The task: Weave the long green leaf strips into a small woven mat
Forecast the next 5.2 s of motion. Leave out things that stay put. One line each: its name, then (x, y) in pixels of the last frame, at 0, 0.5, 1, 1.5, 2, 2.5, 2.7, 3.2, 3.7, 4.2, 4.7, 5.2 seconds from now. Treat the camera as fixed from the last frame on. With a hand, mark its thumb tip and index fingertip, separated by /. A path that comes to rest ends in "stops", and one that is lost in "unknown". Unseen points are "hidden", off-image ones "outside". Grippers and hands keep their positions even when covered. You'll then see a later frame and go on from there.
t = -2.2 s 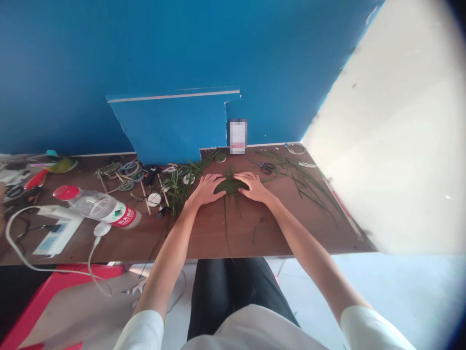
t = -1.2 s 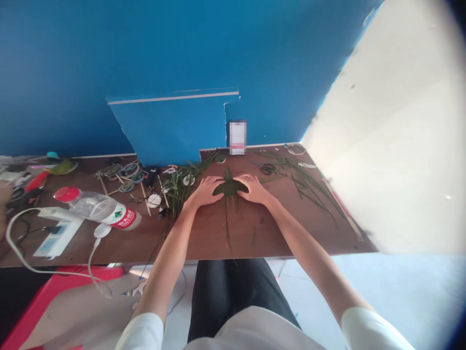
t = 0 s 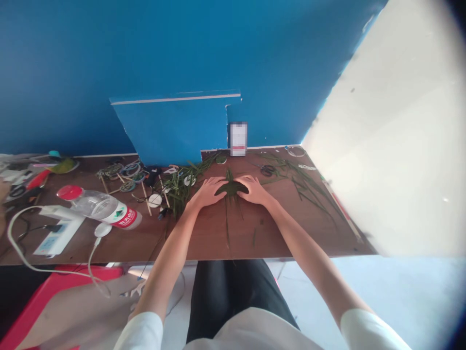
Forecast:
single long green leaf strip: hidden hidden hidden (154, 205) (202, 180) (234, 182) (235, 181) (232, 177) (230, 183) (237, 185) stops
left hand: (226, 193)/(230, 182) (229, 191)/(234, 185) (206, 181)/(207, 179) (159, 206)/(162, 200) (199, 186)/(208, 177) (231, 186)/(233, 185) (230, 186)/(231, 186) (216, 177)/(218, 181) (199, 171)/(203, 174) (190, 170)/(206, 165) (190, 173)/(208, 173) (195, 175)/(203, 169)
right hand: (239, 193)/(233, 181) (239, 192)/(233, 182) (240, 191)/(233, 182) (240, 190)/(234, 182) (246, 182)/(241, 170) (241, 186)/(236, 177) (245, 183)/(239, 179) (250, 177)/(245, 174) (257, 174)/(252, 169) (267, 162)/(265, 161) (272, 162)/(270, 163) (274, 162)/(270, 164)

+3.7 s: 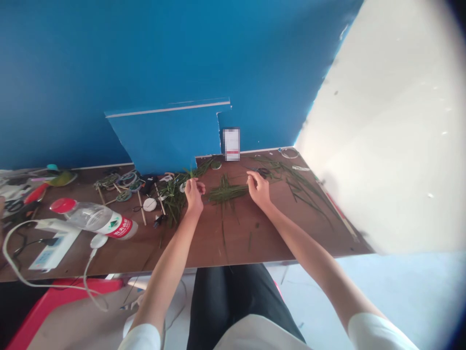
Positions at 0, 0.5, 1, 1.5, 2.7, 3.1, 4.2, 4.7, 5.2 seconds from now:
single long green leaf strip: (225, 188) (231, 190) (235, 190) (234, 190) (222, 189) (229, 191) (230, 190) (229, 191) (234, 191)
left hand: (193, 177)/(197, 181) (184, 177)/(200, 172) (184, 180)/(202, 180) (190, 182)/(197, 175) (204, 178)/(216, 178) (229, 191)/(230, 187) (228, 193)/(229, 186) (227, 199)/(230, 197) (231, 203)/(233, 199)
right hand: (250, 178)/(246, 173) (261, 165)/(259, 164) (266, 165)/(265, 166) (268, 165)/(265, 167) (250, 173)/(243, 173) (237, 194)/(234, 196) (236, 193)/(233, 193) (238, 191)/(232, 190) (244, 193)/(240, 194)

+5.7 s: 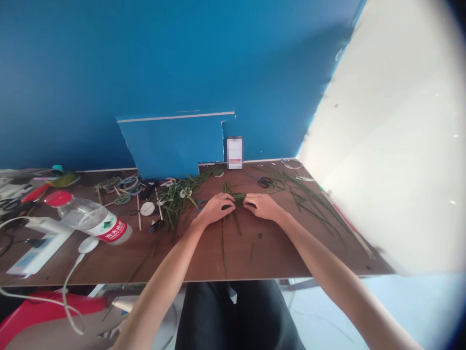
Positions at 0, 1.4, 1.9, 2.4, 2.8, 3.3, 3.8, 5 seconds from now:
left hand: (234, 207)/(235, 209) (235, 210)/(236, 206) (234, 212)/(236, 207) (237, 210)/(237, 207) (235, 210)/(237, 207) (238, 214)/(237, 207) (242, 218)/(238, 211) (242, 215)/(238, 210)

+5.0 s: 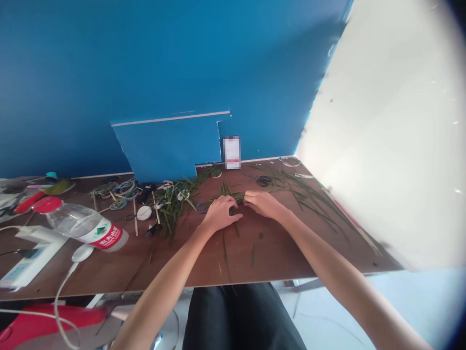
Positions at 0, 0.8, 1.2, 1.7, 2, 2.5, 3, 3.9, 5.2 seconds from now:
left hand: (242, 215)/(238, 210) (239, 211)/(237, 206) (238, 217)/(238, 210) (239, 211)/(237, 210) (241, 210)/(238, 209) (234, 209)/(235, 209) (238, 208)/(237, 208) (236, 217)/(233, 210) (237, 216)/(233, 211)

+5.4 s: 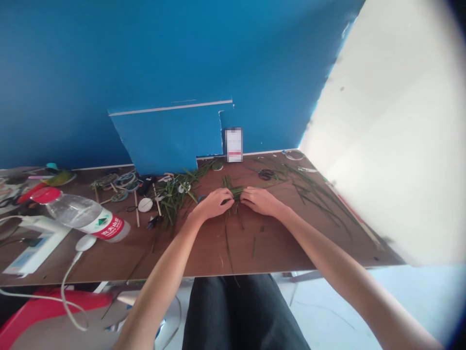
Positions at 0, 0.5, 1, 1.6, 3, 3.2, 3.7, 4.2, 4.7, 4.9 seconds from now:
left hand: (234, 202)/(235, 204) (232, 205)/(234, 204) (228, 210)/(225, 205) (231, 215)/(229, 205) (226, 211)/(229, 205) (227, 211)/(229, 204) (226, 211)/(227, 204) (227, 212)/(226, 204) (227, 216)/(225, 205) (227, 216)/(225, 206)

